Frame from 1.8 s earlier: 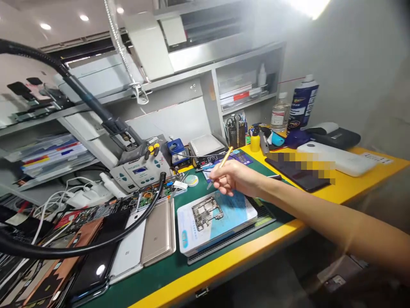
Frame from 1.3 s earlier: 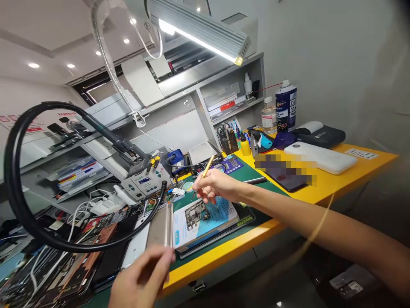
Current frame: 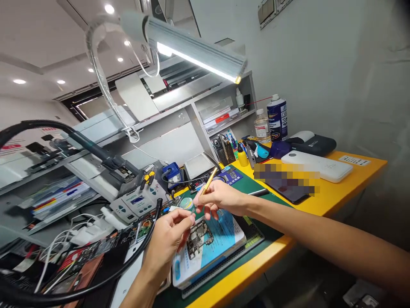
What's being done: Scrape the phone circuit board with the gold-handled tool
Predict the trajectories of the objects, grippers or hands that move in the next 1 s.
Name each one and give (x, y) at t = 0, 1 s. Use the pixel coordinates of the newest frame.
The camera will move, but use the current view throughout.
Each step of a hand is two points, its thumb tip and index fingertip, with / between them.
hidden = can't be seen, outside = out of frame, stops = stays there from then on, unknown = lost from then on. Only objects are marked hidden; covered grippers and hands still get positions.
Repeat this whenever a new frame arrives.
gold-handled scraper tool: (208, 185) (199, 196)
left hand: (195, 212)/(194, 220) (190, 222)/(190, 231)
right hand: (192, 204)/(197, 209) (187, 211)/(194, 217)

